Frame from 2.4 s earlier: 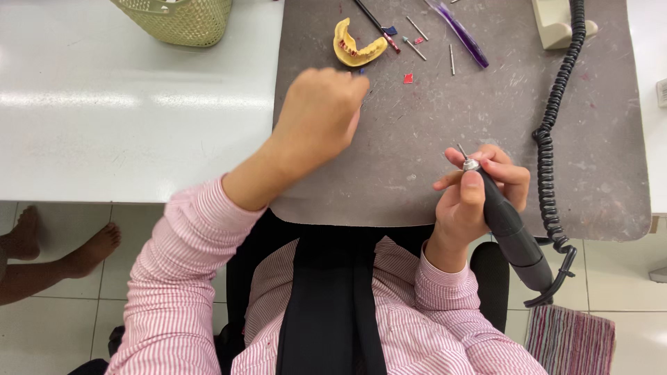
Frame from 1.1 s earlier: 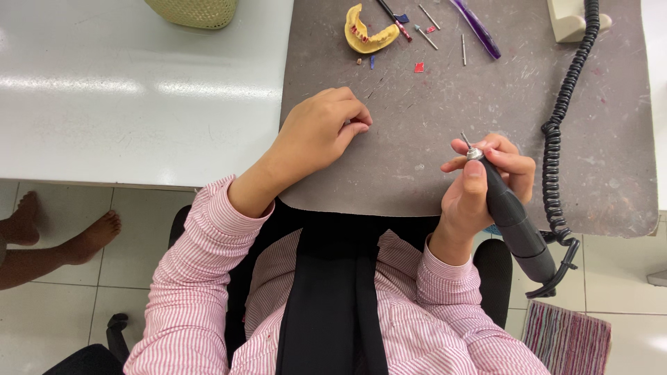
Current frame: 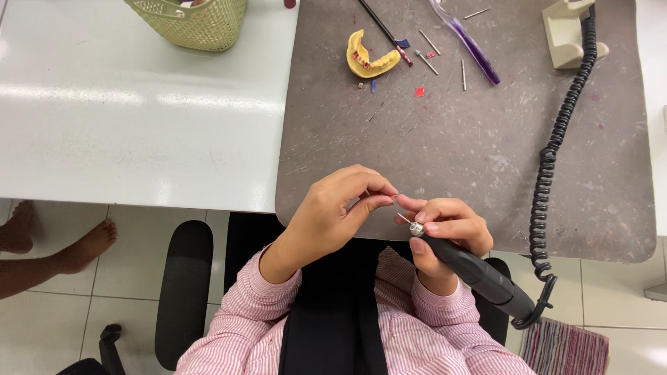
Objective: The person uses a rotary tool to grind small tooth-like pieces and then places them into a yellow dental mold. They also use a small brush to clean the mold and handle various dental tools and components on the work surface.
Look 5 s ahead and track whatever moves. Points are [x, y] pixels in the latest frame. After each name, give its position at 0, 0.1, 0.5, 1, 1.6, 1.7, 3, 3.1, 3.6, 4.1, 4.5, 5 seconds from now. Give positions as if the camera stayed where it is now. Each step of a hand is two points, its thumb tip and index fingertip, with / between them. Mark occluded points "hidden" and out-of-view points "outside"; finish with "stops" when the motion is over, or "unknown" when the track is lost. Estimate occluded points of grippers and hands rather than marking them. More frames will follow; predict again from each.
black rotary handpiece: [475, 271] [475, 270] [475, 271] [477, 273] [463, 274] [458, 274] [459, 275] [458, 275] [459, 278] [460, 273] stops
left hand: [386, 200]/[388, 190] [386, 200]/[389, 190] [391, 208]/[390, 196] [399, 218]/[402, 206] [395, 217]/[398, 210] [396, 219]/[398, 212] [390, 214]/[393, 209] [390, 214]/[393, 209] [390, 214]/[393, 209] [388, 213]/[390, 207] stops
right hand: [413, 234]/[430, 223] [411, 232]/[429, 221] [412, 241]/[427, 228] [426, 252]/[440, 235] [413, 231]/[437, 224] [407, 227]/[431, 222] [405, 232]/[427, 224] [407, 228]/[430, 221] [403, 237]/[425, 229] [406, 227]/[428, 218] [403, 225]/[423, 216] [400, 226]/[419, 215]

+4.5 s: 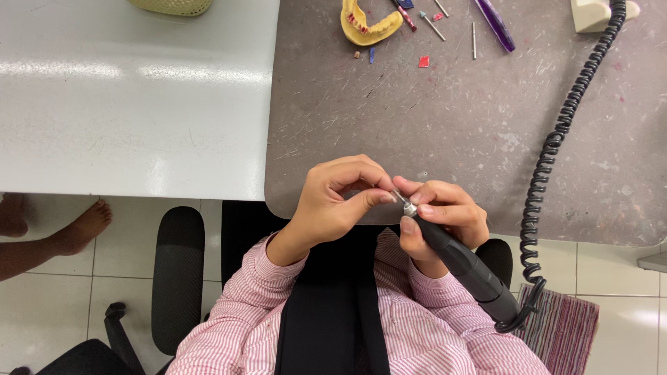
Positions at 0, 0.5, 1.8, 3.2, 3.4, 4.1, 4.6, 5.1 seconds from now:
left hand: [389, 197]/[389, 191] [386, 195]/[387, 189] [384, 196]/[385, 189] [382, 194]/[383, 187] [384, 193]/[382, 186] [378, 196]/[373, 191] [385, 199]/[385, 193] [385, 195]/[385, 189]

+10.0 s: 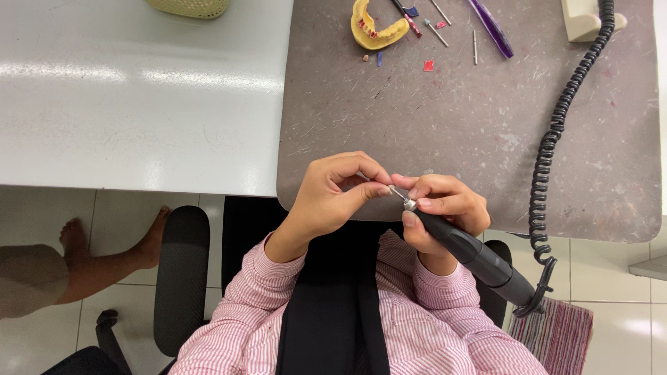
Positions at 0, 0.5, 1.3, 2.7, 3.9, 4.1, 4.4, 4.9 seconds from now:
black rotary handpiece: [471, 253] [534, 220] outside hidden outside stops
yellow dental mold: [375, 35] [375, 35] [375, 35] [375, 35] [375, 35] [375, 35] [375, 35] [363, 26]
small tooth-like piece: [391, 187] [385, 179] [319, 149] [317, 132] [339, 131] [364, 85] [400, 23] [368, 39]
left hand: [384, 188]/[385, 183] [380, 183]/[380, 178] [318, 149]/[316, 143] [312, 132]/[315, 125] [339, 131]/[347, 133] [349, 92]/[357, 95] [357, 53]/[356, 1] [369, 61]/outside
right hand: [405, 207]/[423, 198] [498, 189]/[482, 185] outside outside [357, 146]/[349, 132] [384, 93]/[379, 76] [407, 18]/[403, 4] [378, 40]/[379, 29]

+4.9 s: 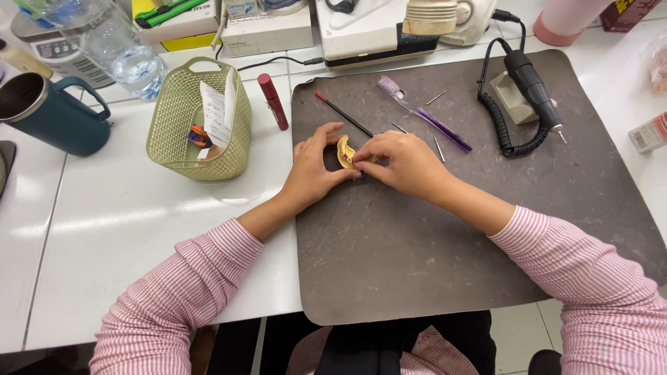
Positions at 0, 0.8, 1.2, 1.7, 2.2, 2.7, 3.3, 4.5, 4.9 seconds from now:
yellow dental mold: [347, 154] [351, 164] [349, 153] [353, 158] [357, 161] stops
small tooth-like piece: [350, 180] [350, 180] [350, 180] [366, 171] [381, 164] [383, 162] [377, 150] [364, 162] [360, 157]
left hand: [358, 177]/[341, 124] [360, 179]/[346, 147] [356, 167]/[338, 138] [359, 170]/[343, 138] [363, 177]/[349, 141] [363, 177]/[350, 140] [365, 178]/[352, 141] [365, 177]/[353, 144] [365, 175]/[350, 147]
right hand: [360, 166]/[359, 158] [369, 171]/[359, 158] [368, 180]/[368, 172] [379, 172]/[370, 167] [393, 163]/[379, 159] [395, 160]/[382, 158] [387, 154]/[381, 146] [377, 168]/[370, 160] [375, 175]/[368, 158]

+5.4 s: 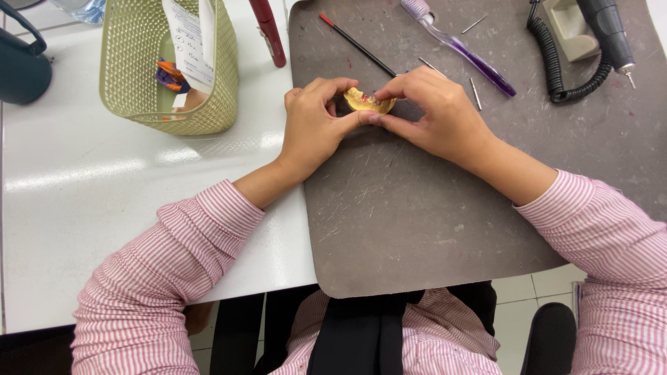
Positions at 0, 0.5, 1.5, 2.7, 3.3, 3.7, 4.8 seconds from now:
yellow dental mold: [368, 103] [368, 112] [368, 115] [370, 142] [370, 142] [370, 142] [346, 114]
small tooth-like piece: [373, 99] [377, 108] [373, 113] hidden hidden hidden hidden
left hand: [376, 120]/[355, 88] [376, 130]/[355, 101] [359, 121]/[354, 101] [313, 114]/[339, 95] outside [484, 294]/[521, 299] [346, 131]/[337, 116]
right hand: [375, 120]/[382, 95] [385, 125]/[381, 92] [385, 116]/[391, 102] [510, 1]/outside unknown

